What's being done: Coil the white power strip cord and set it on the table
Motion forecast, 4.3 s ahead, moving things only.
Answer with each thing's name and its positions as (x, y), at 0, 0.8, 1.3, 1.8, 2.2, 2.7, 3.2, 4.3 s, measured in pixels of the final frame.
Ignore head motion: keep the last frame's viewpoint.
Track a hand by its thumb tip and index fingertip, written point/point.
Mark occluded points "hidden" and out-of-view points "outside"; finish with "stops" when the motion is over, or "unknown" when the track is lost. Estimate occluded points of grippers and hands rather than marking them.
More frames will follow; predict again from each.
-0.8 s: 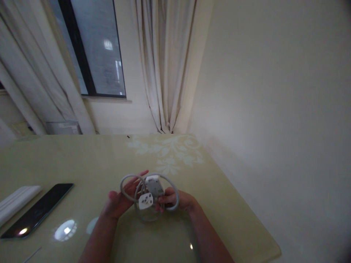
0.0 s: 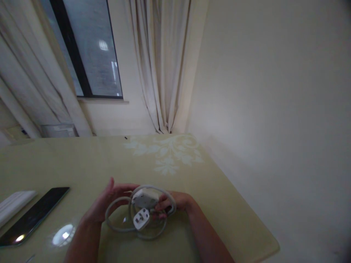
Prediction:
white power strip with cord: (145, 199) (147, 194) (156, 176) (178, 166) (199, 163) (196, 159) (184, 159) (157, 169)
left hand: (122, 182)/(137, 188) (140, 192)/(134, 193) (138, 185)/(135, 186) (139, 175)/(135, 181) (121, 171)/(111, 181) (119, 170)/(120, 163) (146, 174)/(153, 168) (144, 175)/(146, 180)
right hand: (156, 211)/(154, 215) (156, 201)/(158, 206) (159, 185)/(160, 188) unknown

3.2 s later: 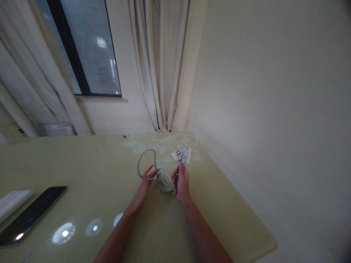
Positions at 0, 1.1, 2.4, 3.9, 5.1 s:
white power strip with cord: (183, 157) (156, 168) (168, 163) (109, 166) (110, 164)
left hand: (145, 172)/(152, 166) (142, 173)/(144, 179) (156, 181)/(151, 185) unknown
right hand: (180, 164)/(177, 171) (161, 176)/(162, 183) (178, 167)/(166, 174) unknown

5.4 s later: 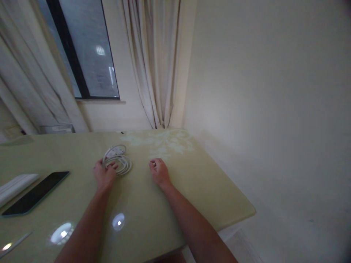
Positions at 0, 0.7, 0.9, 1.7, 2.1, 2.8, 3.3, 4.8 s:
white power strip with cord: (122, 153) (154, 149) (151, 150) (147, 150) (148, 149) (149, 142) (142, 137) (175, 121)
right hand: (151, 163)/(150, 163) (161, 152)/(150, 158) (157, 154)/(148, 160) (150, 159)/(146, 162) (151, 159)/(148, 161) (156, 151)/(151, 150) (154, 141)/(148, 140) (165, 126)/(165, 125)

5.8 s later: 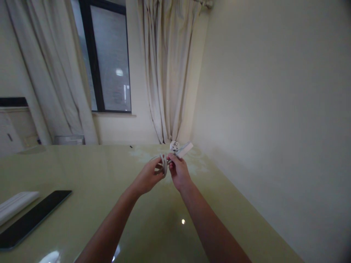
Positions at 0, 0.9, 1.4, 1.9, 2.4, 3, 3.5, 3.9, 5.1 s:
white power strip with cord: (182, 151) (176, 154) (173, 157) (167, 163) (166, 165) (164, 166) (165, 167) (160, 170) (123, 166)
left hand: (166, 173)/(169, 164) (164, 168)/(169, 162) (155, 164)/(162, 157) (157, 169)/(162, 162) (160, 171)/(161, 159) (166, 169)/(163, 158) (170, 170)/(166, 156) (166, 169)/(165, 157) unknown
right hand: (168, 153)/(171, 155) (175, 148)/(173, 152) (182, 146)/(179, 146) (170, 151)/(167, 151) (168, 152)/(169, 153) (169, 151)/(168, 155) (170, 151)/(168, 156) (165, 152)/(163, 158) (185, 143)/(176, 142)

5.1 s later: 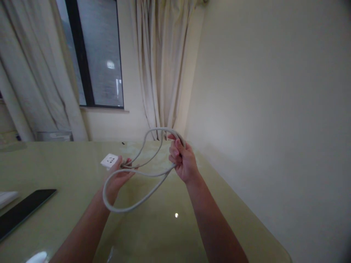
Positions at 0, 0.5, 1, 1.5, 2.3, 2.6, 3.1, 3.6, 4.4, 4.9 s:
white power strip with cord: (111, 161) (92, 164) (120, 140) (139, 144) (128, 170) (134, 181) (148, 174) (132, 138) (136, 155) (135, 158)
right hand: (177, 138)/(169, 137) (183, 144)/(182, 143) (165, 151)/(164, 146) (177, 160)/(175, 155) (135, 207)/(137, 203) (155, 187)/(152, 191) (147, 197)/(144, 195) (148, 191)/(154, 195) (128, 165)/(138, 150) (134, 167)/(137, 156)

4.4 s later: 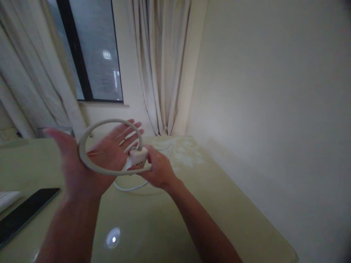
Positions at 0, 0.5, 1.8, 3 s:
white power strip with cord: (139, 156) (137, 159) (116, 175) (114, 161)
left hand: (74, 117)/(133, 124) (131, 133)/(136, 128) (112, 144)/(126, 137) (143, 156)/(155, 145)
right hand: (130, 166)/(140, 149) (137, 167)/(139, 155) (170, 154)/(169, 155) (171, 132)/(165, 137)

